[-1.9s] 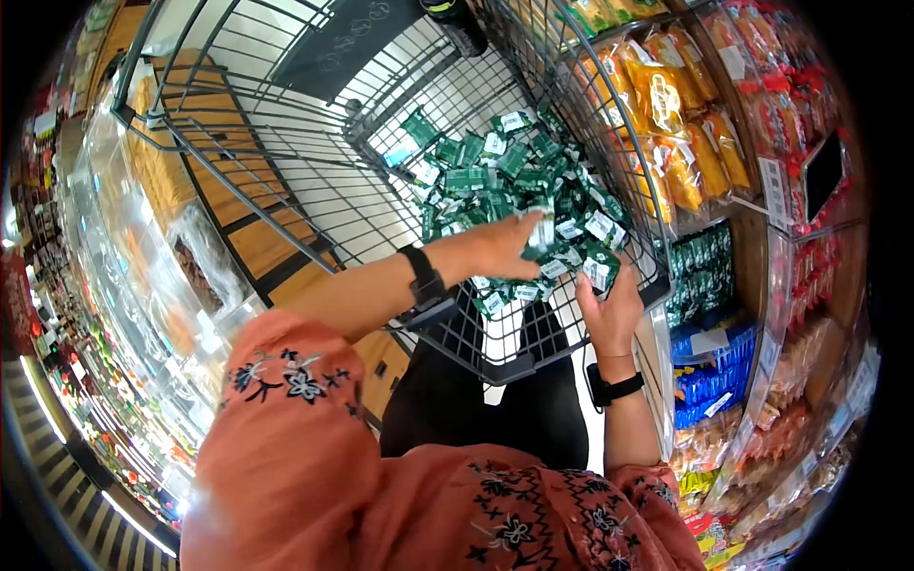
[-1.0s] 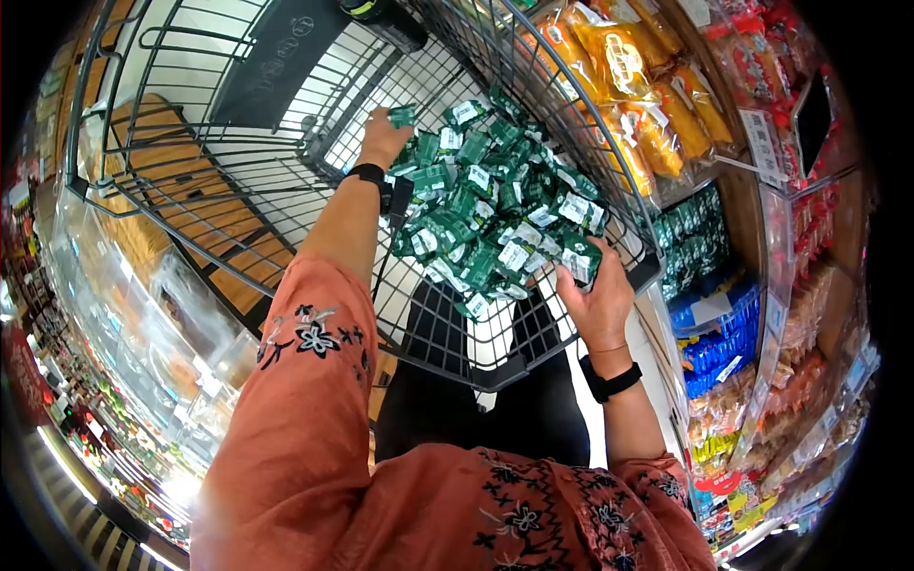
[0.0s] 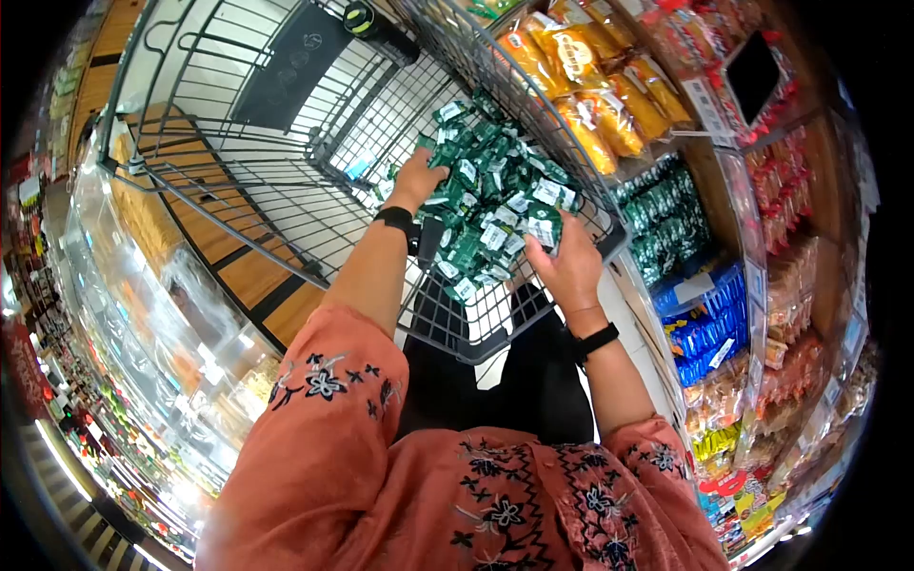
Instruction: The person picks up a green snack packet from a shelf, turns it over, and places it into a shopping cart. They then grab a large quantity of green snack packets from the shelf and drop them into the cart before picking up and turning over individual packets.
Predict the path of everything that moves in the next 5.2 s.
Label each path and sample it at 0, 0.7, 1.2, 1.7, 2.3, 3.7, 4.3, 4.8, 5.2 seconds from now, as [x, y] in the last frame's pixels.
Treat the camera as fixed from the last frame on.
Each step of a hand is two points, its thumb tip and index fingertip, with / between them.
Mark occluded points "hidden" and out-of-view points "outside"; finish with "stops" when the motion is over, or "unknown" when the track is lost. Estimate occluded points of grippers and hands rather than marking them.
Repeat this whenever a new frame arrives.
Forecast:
bunch of green snack packets: [541, 227] [623, 256] [625, 375] [575, 453] [522, 486] [522, 487] [582, 470] [698, 453] [713, 410]
green snack packet: [427, 148] [539, 291] [590, 499] [527, 540] hidden hidden hidden hidden hidden
left hand: [448, 172]/[430, 157] [535, 299]/[519, 267] [565, 461]/[571, 412] [515, 496]/[524, 450] [453, 482]/[496, 506] [473, 497]/[496, 513] [568, 508]/[556, 437] [677, 471]/[672, 431] [713, 436]/[696, 367]
right hand: [532, 239]/[557, 212] [628, 264]/[602, 254] [639, 401]/[628, 343] [584, 457]/[593, 406] [564, 486]/[550, 463] [561, 479]/[545, 450] [614, 480]/[609, 452] [724, 467]/[700, 443] [738, 421]/[722, 398]

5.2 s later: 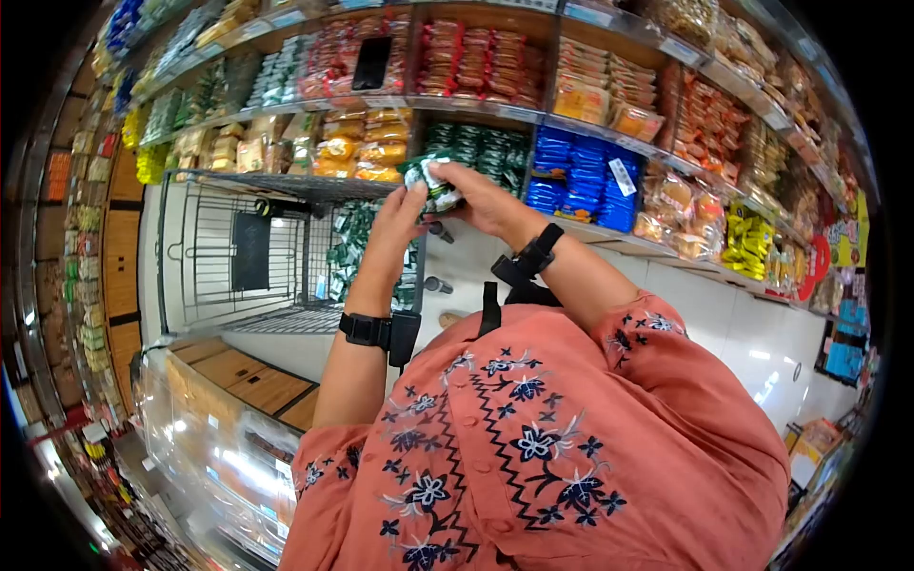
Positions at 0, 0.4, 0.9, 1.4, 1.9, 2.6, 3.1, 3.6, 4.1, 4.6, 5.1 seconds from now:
bunch of green snack packets: [428, 183] [477, 180] [495, 156] hidden hidden hidden hidden hidden hidden hidden hidden
left hand: [417, 186]/[413, 186] [487, 190]/[457, 179] [499, 169]/[478, 139] [510, 153]/[501, 139] [512, 151]/[501, 136] [514, 152]/[498, 145] [443, 169]/[437, 177] [353, 248]/[346, 248] [395, 259]/[378, 256] [346, 262]/[337, 235] [323, 258]/[313, 240]
right hand: [435, 164]/[423, 173] [489, 163]/[473, 183] [551, 165]/[533, 183] [574, 179]/[558, 193] [568, 186]/[557, 198] [561, 180]/[552, 191] [513, 176]/[508, 188] [402, 237]/[400, 242] [399, 246]/[400, 249] [358, 229]/[360, 241] [359, 246]/[362, 244]

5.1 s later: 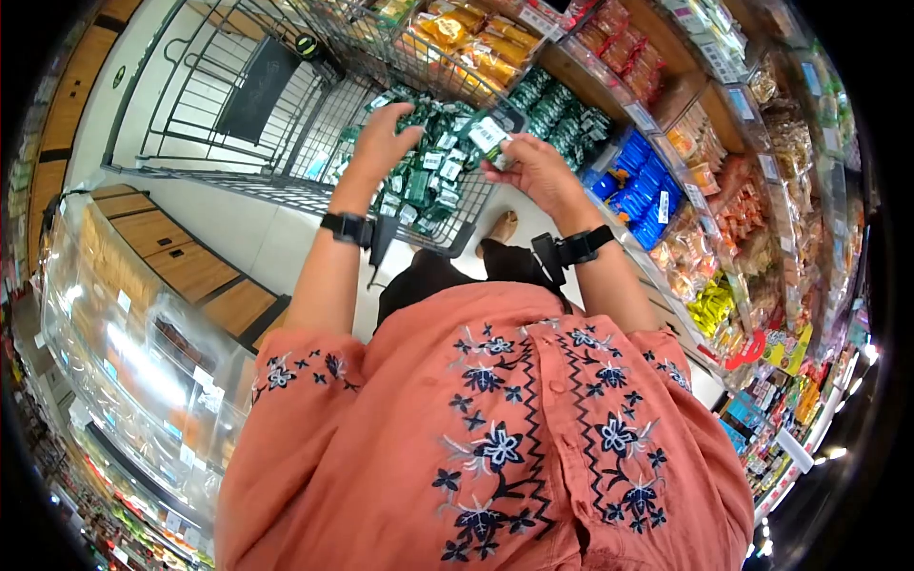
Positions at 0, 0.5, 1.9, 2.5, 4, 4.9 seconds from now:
bunch of green snack packets: [488, 138] [537, 158] [504, 143] [497, 158] [566, 164] [506, 112]
green snack packet: hidden hidden [440, 127] [485, 135] hidden hidden
left hand: [418, 132]/[409, 105] [392, 171]/[387, 171] [408, 114]/[422, 117] [486, 139]/[470, 120] [465, 164]/[451, 153] [502, 120]/[483, 103]
right hand: [504, 145]/[500, 143] [547, 166]/[537, 153] [519, 149]/[507, 139] [511, 142]/[498, 149] [577, 164]/[563, 161] [529, 112]/[503, 99]

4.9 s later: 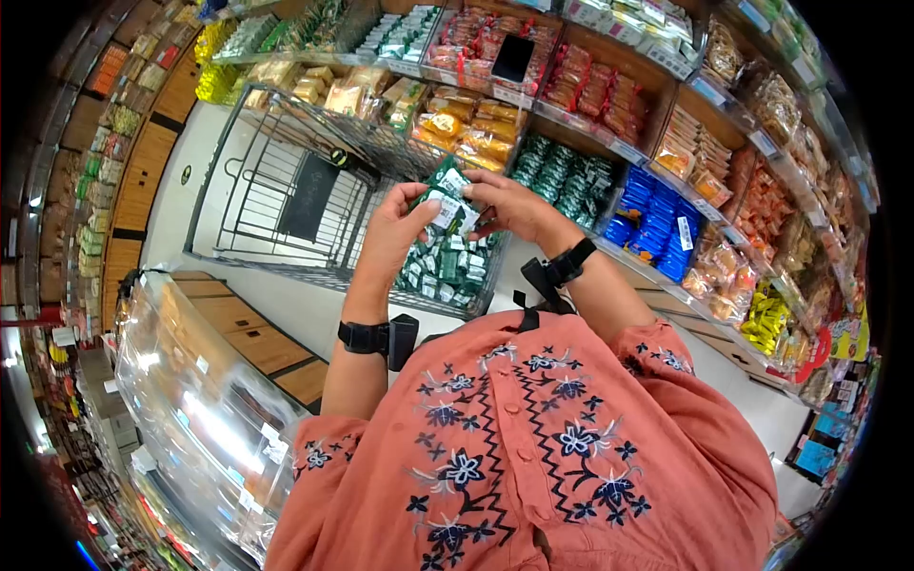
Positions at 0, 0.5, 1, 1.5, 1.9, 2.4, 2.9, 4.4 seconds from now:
bunch of green snack packets: [451, 193] [468, 184] [505, 174] [525, 182] [548, 201] [590, 192] [596, 181] [596, 183]
left hand: [438, 201]/[432, 191] [466, 185]/[443, 166] [527, 195]/[488, 161] [543, 204]/[511, 154] [562, 222]/[544, 169] [587, 203]/[592, 166] [593, 201]/[611, 180] [592, 193]/[575, 183]
right hand: [465, 188]/[459, 181] [483, 187]/[466, 187] [530, 175]/[505, 178] [552, 173]/[535, 183] [572, 187]/[553, 188] [622, 204]/[595, 209] [632, 216]/[607, 224] [622, 215]/[600, 224]

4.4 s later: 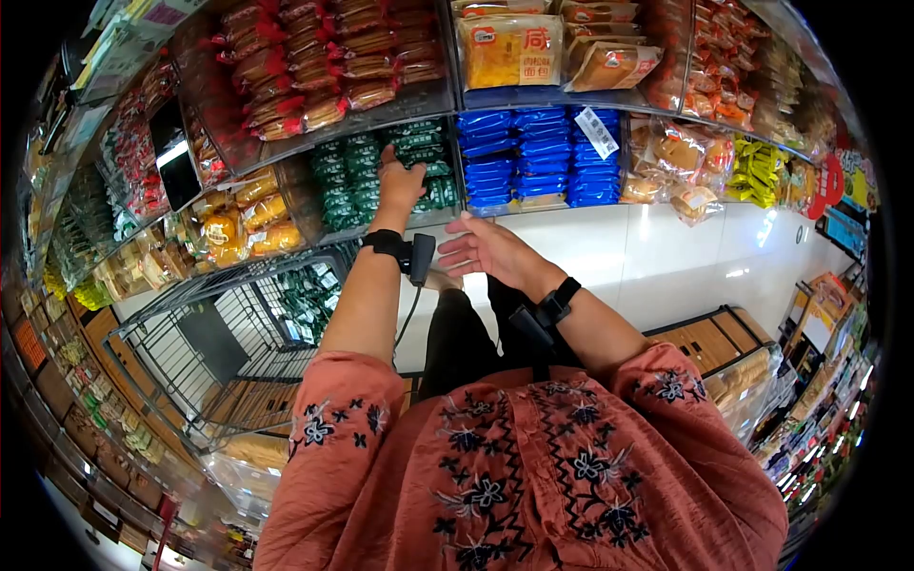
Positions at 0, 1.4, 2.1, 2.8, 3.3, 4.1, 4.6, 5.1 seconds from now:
green snack packet: hidden hidden hidden hidden hidden [301, 342] [292, 425] [285, 429]
left hand: [422, 161]/[397, 154] [426, 170]/[415, 171] [418, 179]/[402, 175] [282, 323]/[288, 320] [334, 302]/[320, 285] [293, 350]/[296, 341] [281, 429]/[284, 411] [273, 437]/[279, 421]
right hand: [467, 214]/[447, 233] [461, 220]/[443, 240] [449, 232]/[435, 252] [369, 317]/[372, 328] [373, 355]/[373, 359] [329, 368]/[336, 369] [283, 425]/[290, 413] [288, 432]/[283, 417]

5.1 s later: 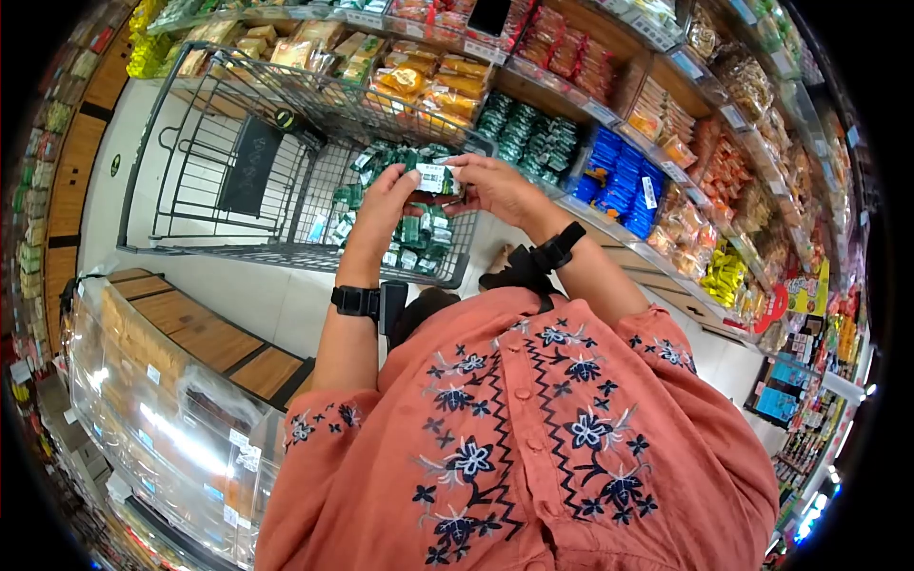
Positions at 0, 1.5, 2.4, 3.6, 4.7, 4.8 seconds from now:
green snack packet: [433, 178] [490, 180] [503, 189] [431, 168] [448, 142] [448, 141]
green snack packet: hidden hidden hidden [395, 187] [438, 146] [439, 145]
left hand: [416, 172]/[422, 173] [433, 240]/[420, 227] [429, 233]/[414, 231] [370, 182]/[375, 179] [434, 168]/[418, 151] [434, 169]/[420, 154]
right hand: [456, 170]/[444, 167] [511, 184]/[501, 175] [524, 193]/[513, 185] [452, 171]/[440, 159] [463, 154]/[447, 141] [466, 148]/[451, 139]

